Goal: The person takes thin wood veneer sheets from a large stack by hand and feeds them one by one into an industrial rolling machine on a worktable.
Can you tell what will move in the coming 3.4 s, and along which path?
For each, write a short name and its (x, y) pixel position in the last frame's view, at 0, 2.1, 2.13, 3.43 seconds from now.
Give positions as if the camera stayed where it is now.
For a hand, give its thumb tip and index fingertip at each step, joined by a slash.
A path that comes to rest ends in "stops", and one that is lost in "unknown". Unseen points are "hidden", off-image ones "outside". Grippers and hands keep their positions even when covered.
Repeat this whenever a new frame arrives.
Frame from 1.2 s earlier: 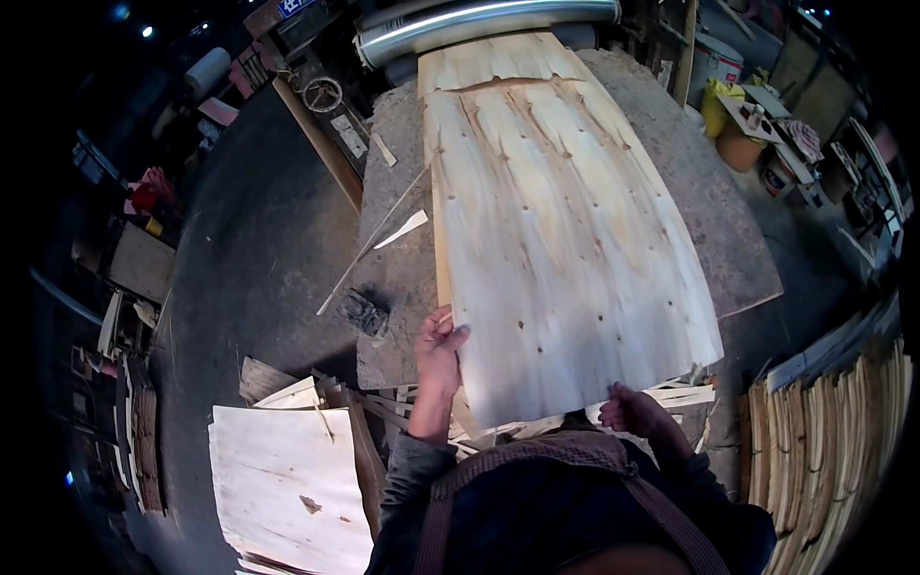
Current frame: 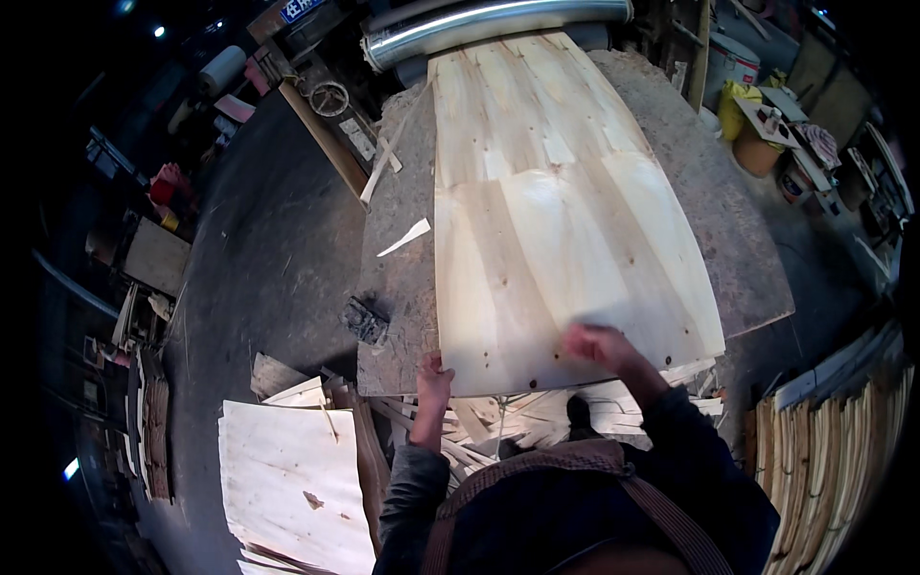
cream veneer sheet with tan bands: (568, 259) (515, 63) (515, 63) hidden
pale veneer sheet with two swirled knots: hidden (560, 229) (561, 228) (535, 103)
left hand: (452, 372)/(444, 354) (426, 340)/(423, 315) (424, 339)/(419, 313) (473, 499)/(473, 500)
right hand: (581, 330)/(571, 329) (613, 374)/(596, 384) (617, 371)/(599, 380) (603, 269)/(590, 266)

